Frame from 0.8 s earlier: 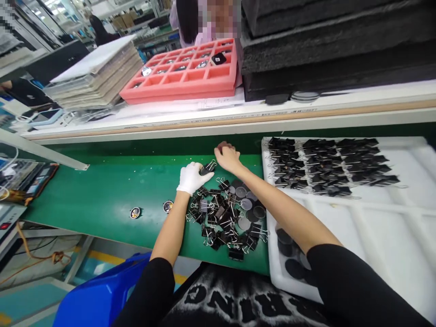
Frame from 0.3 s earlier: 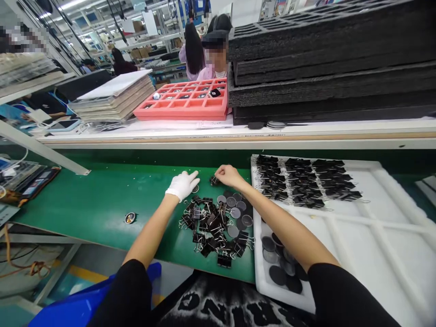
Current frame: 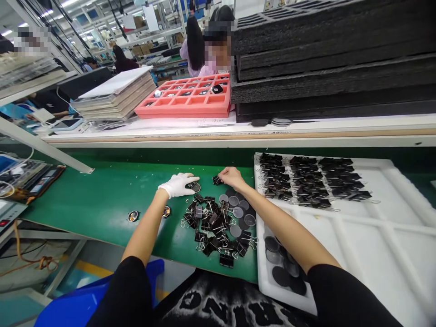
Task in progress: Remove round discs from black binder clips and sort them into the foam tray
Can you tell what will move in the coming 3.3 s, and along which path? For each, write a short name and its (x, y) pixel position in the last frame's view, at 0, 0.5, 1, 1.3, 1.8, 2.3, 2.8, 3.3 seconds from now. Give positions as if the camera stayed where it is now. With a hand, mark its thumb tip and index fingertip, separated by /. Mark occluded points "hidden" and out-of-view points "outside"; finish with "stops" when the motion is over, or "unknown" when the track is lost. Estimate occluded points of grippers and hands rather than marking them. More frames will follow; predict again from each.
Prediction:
black binder clip with round disc: (193, 186) (203, 181) (204, 183) (207, 182) (208, 182) (207, 179) (205, 178) (241, 173)
black binder clip: (218, 181) (217, 181) (217, 181) (217, 181) (217, 181) (217, 181) (211, 178) (256, 171)
left hand: (195, 190)/(199, 178) (205, 186)/(204, 178) (208, 188)/(206, 179) (211, 188)/(209, 178) (212, 188)/(211, 179) (209, 180)/(207, 173) (198, 167)/(199, 181) (193, 165)/(201, 171)
right hand: (215, 175)/(219, 176) (212, 159)/(214, 160) (217, 159)/(219, 159) (218, 159)/(219, 160) (218, 159)/(219, 161) (211, 160)/(214, 158) (211, 178)/(213, 177) (256, 173)/(247, 166)

